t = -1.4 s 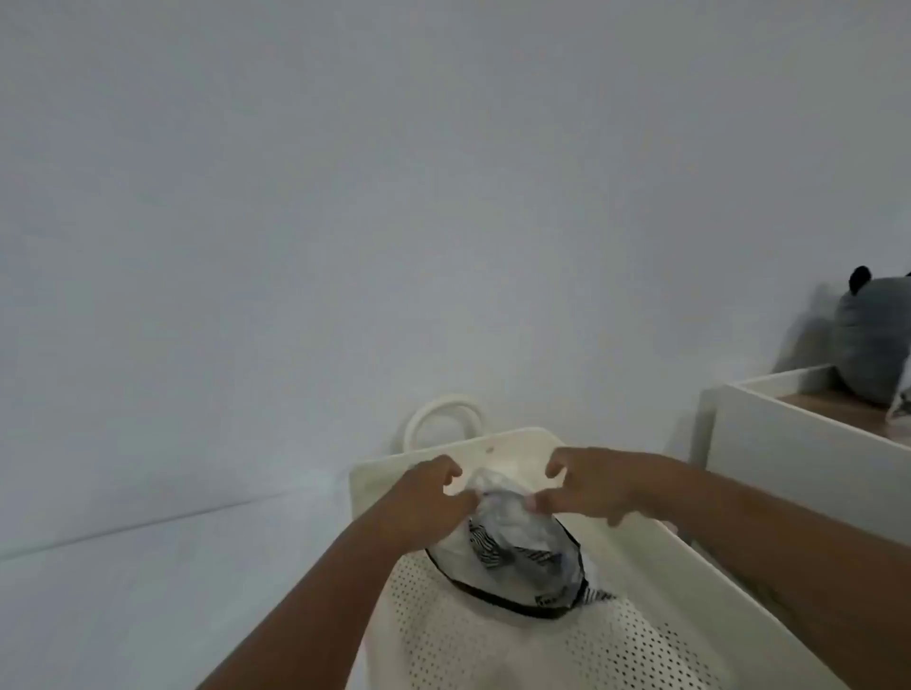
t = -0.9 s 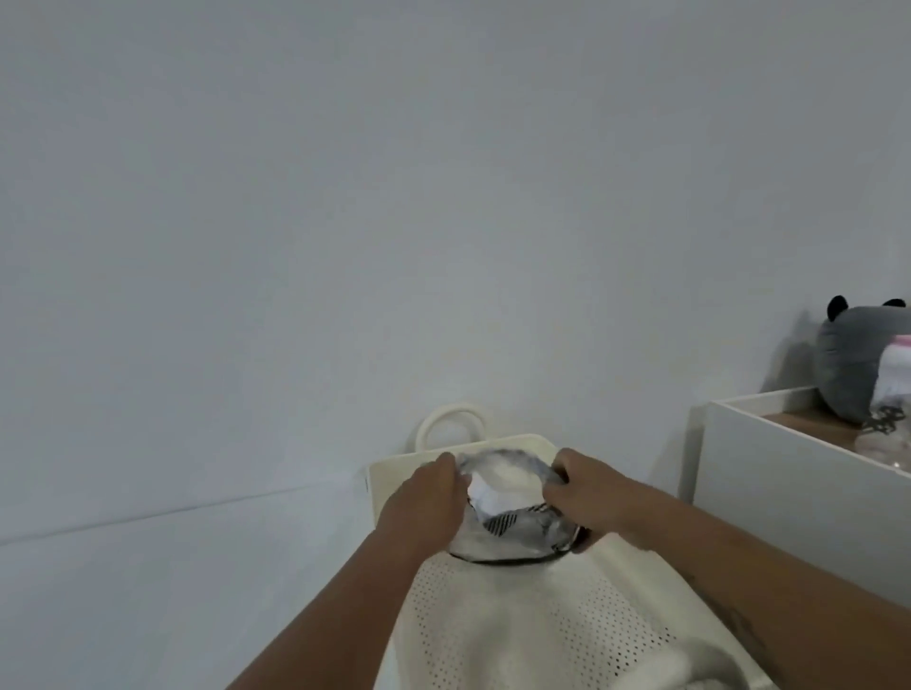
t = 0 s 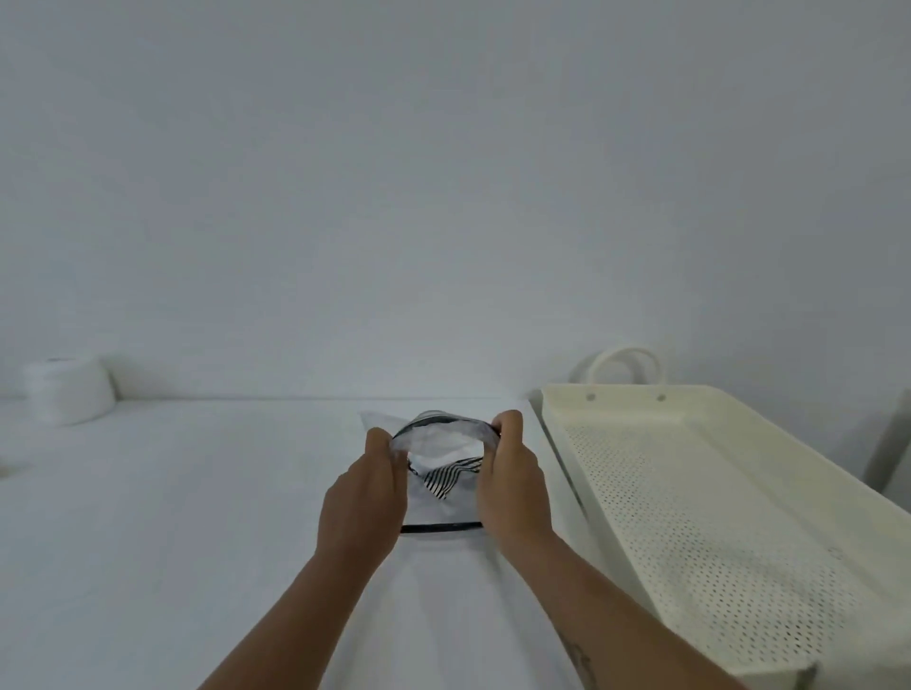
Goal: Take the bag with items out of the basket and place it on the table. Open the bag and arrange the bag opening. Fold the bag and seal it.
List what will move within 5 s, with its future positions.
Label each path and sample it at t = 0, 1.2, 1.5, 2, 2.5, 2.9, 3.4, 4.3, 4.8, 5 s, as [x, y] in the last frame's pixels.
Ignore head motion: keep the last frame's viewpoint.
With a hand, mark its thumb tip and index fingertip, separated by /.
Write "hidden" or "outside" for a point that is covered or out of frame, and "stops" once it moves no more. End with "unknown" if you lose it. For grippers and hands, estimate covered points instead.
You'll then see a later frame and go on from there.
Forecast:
clear zip bag with black seal and stripes: [443, 469] [417, 476] [416, 474] [427, 470] [418, 456] [419, 462] [428, 459] [390, 453] stops
left hand: [396, 449]/[389, 466] [365, 452]/[391, 449] [363, 465]/[364, 454] [371, 448]/[363, 450] [359, 444]/[365, 444] [326, 445]/[329, 448] [341, 454]/[350, 450] [435, 489]/[429, 451] [439, 483]/[439, 477] [426, 467]/[430, 467]
right hand: [491, 435]/[492, 437] [477, 450]/[463, 461] [467, 469]/[478, 472] [490, 447]/[496, 463] [477, 452]/[473, 452] [506, 471]/[503, 461] [513, 466]/[511, 458] [461, 470]/[459, 472] [492, 452]/[459, 456] [479, 467]/[463, 451]

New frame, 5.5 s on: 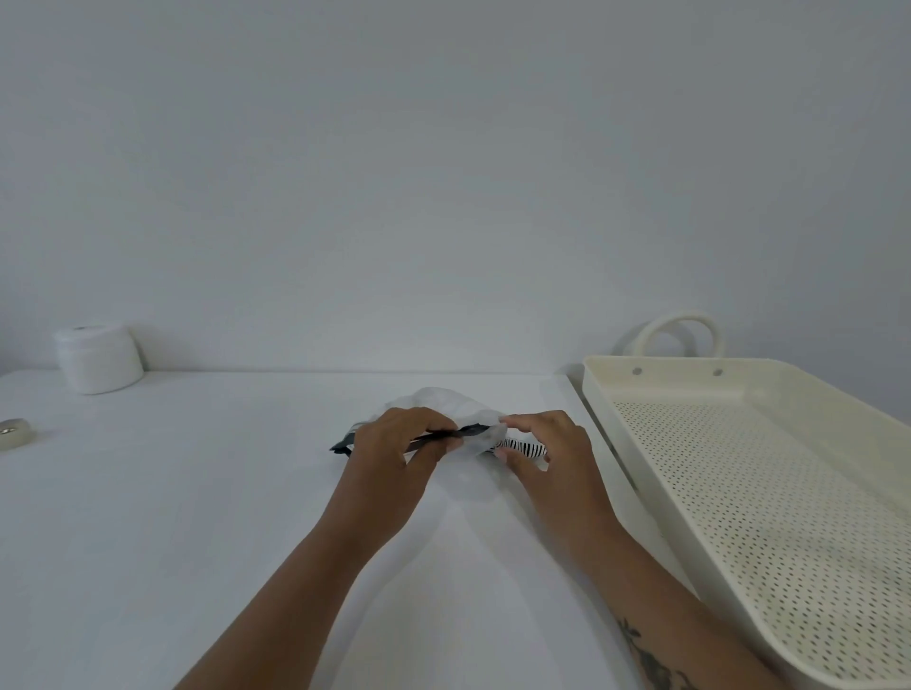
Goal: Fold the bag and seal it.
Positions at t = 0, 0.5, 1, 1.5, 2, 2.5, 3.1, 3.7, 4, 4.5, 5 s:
left hand: [447, 439]/[461, 427] [432, 422]/[439, 421] [409, 412]/[411, 413] [445, 426]/[453, 432] [463, 444]/[467, 449] [459, 444]/[461, 463] [460, 456]/[455, 462] [461, 457]/[460, 462] [461, 459]/[462, 465] [448, 457]/[450, 457] [458, 460]/[453, 459]
right hand: [499, 448]/[497, 425] [514, 440]/[510, 441] [501, 443]/[506, 419] [477, 438]/[478, 428] [471, 446]/[469, 450] [470, 444]/[467, 451] [470, 450]/[467, 462] [471, 446]/[466, 453] [477, 446]/[469, 452] [505, 427]/[501, 433] [495, 444]/[490, 448]

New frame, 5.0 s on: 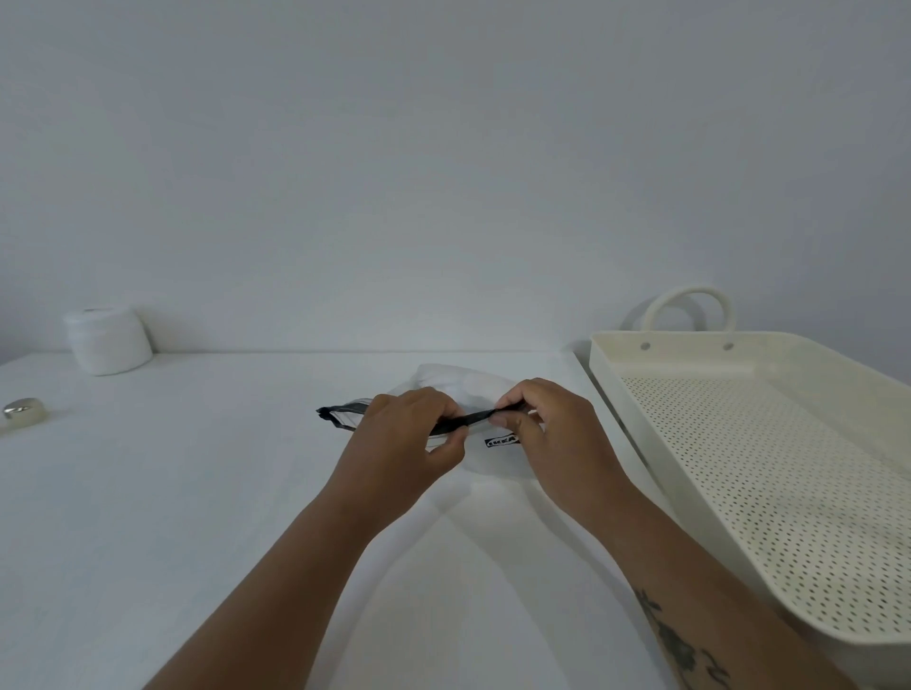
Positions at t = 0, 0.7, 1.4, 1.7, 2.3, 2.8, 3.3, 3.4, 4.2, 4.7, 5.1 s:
clear zip bag with black seal and stripes: [450, 407] [460, 410] [473, 408] [478, 410] [471, 410] [481, 407] [485, 406] [486, 406] [480, 400] [466, 407] [456, 402]
left hand: [463, 429]/[459, 427] [462, 429]/[460, 428] [453, 420]/[453, 420] [440, 413]/[437, 412] [445, 424]/[444, 423] [444, 427]/[442, 424] [439, 424]/[435, 419] [436, 422]/[432, 418] [436, 426]/[429, 402] [430, 416]/[429, 419] [396, 414]/[385, 412]
right hand: [500, 413]/[496, 417] [497, 418]/[491, 400] [513, 405]/[507, 408] [529, 400]/[523, 405] [492, 410]/[485, 413] [528, 406]/[520, 416] [534, 405]/[528, 417] [535, 405]/[529, 419] [531, 408]/[528, 419] [503, 416]/[503, 418] [526, 413]/[524, 422]

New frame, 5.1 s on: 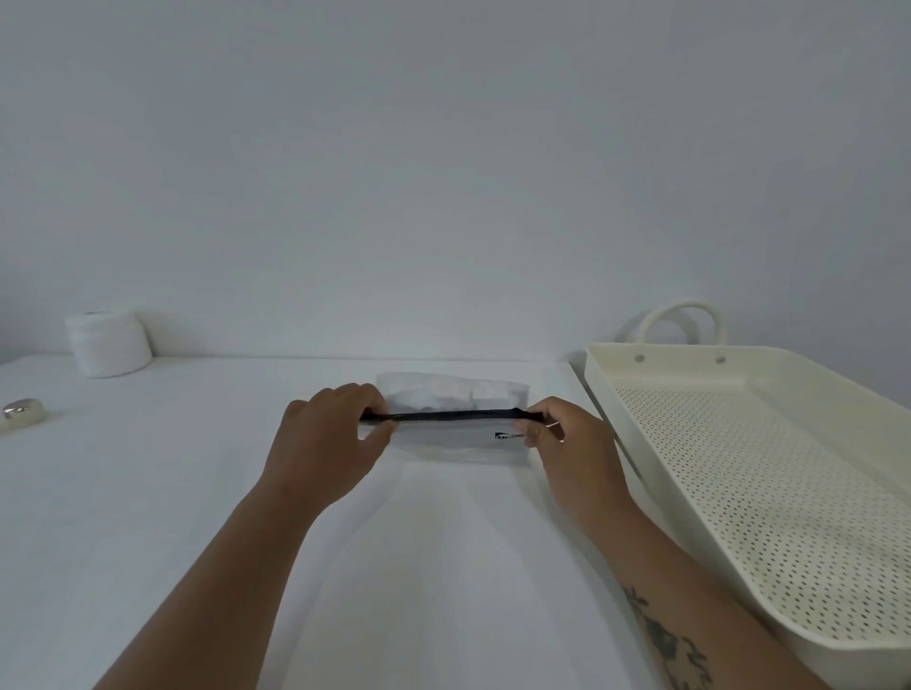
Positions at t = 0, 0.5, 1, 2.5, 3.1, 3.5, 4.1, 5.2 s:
clear zip bag with black seal and stripes: [453, 410] [425, 409] [437, 413] [466, 417] stops
left hand: [394, 420]/[383, 418] [458, 440]/[456, 442] [441, 443]/[443, 444] [431, 429]/[435, 444] [434, 439]/[435, 460] [425, 438]/[425, 454] [464, 457]/[448, 425] [438, 453]/[438, 446]
right hand: [521, 422]/[520, 430] [484, 441]/[489, 450] [503, 424]/[501, 426] [469, 437]/[461, 428] [454, 448]/[455, 458] [456, 453]/[451, 463] [479, 436]/[475, 438] [474, 437]/[472, 442]

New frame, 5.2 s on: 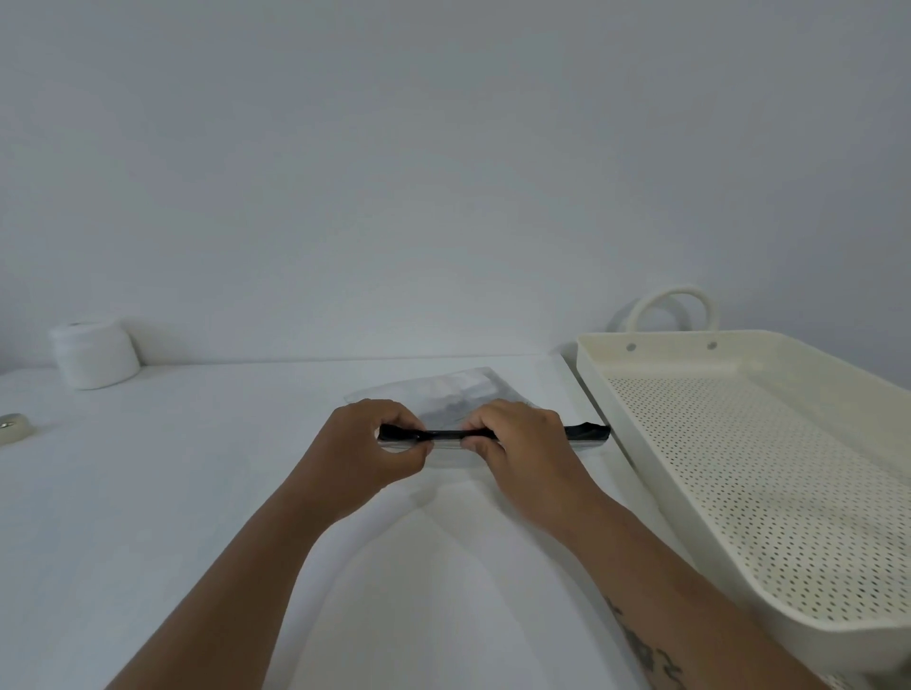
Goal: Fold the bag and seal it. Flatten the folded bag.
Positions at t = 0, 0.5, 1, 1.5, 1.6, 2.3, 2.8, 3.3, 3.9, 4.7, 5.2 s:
clear zip bag with black seal and stripes: [455, 408] [466, 408] [449, 405] [434, 405] [424, 408] [445, 463] [452, 482] [454, 490] [466, 496] [463, 484] [467, 488]
left hand: [427, 450]/[427, 444] [435, 454]/[437, 414] [396, 417]/[402, 414] [404, 434]/[400, 442] [420, 443]/[417, 448] [407, 442]/[391, 468] [444, 460]/[423, 427] [409, 435]/[409, 413] [414, 457]/[405, 425] [411, 433]/[401, 416] [390, 477]/[385, 451]
right hand: [464, 433]/[462, 438] [467, 430]/[461, 433] [497, 419]/[499, 429] [547, 422]/[530, 416] [542, 419]/[518, 400] [513, 457]/[513, 456] [472, 457]/[485, 426] [464, 428]/[458, 394] [432, 445]/[438, 414] [482, 420]/[488, 390] [415, 487]/[419, 453]

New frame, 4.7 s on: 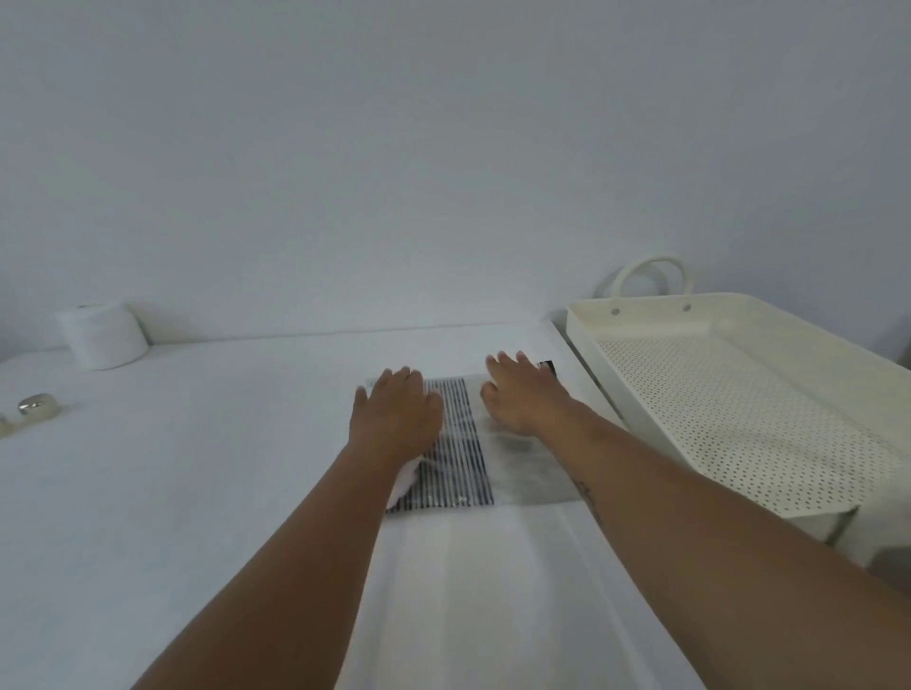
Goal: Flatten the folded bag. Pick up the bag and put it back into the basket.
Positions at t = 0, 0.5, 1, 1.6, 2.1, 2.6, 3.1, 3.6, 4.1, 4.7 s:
clear zip bag with black seal and stripes: [473, 437] [477, 440] [472, 443] [483, 441] [469, 451] [470, 464] [459, 486] [453, 478] [455, 465] [446, 467]
left hand: [427, 394]/[415, 381] [411, 433]/[402, 412] [412, 423]/[403, 437] [406, 415]/[396, 394] [403, 415]/[398, 392] [466, 441]/[429, 403] [432, 442]/[413, 406] [424, 454]/[414, 407] [480, 459]/[464, 447] [466, 540]/[467, 537]
right hand: [487, 381]/[490, 355] [434, 440]/[433, 412] [521, 425]/[530, 404] [425, 405]/[417, 402] [518, 400]/[522, 375] [521, 407]/[526, 379] [492, 407]/[495, 367] [461, 422]/[477, 385] [492, 414]/[485, 416] [523, 543]/[501, 515]

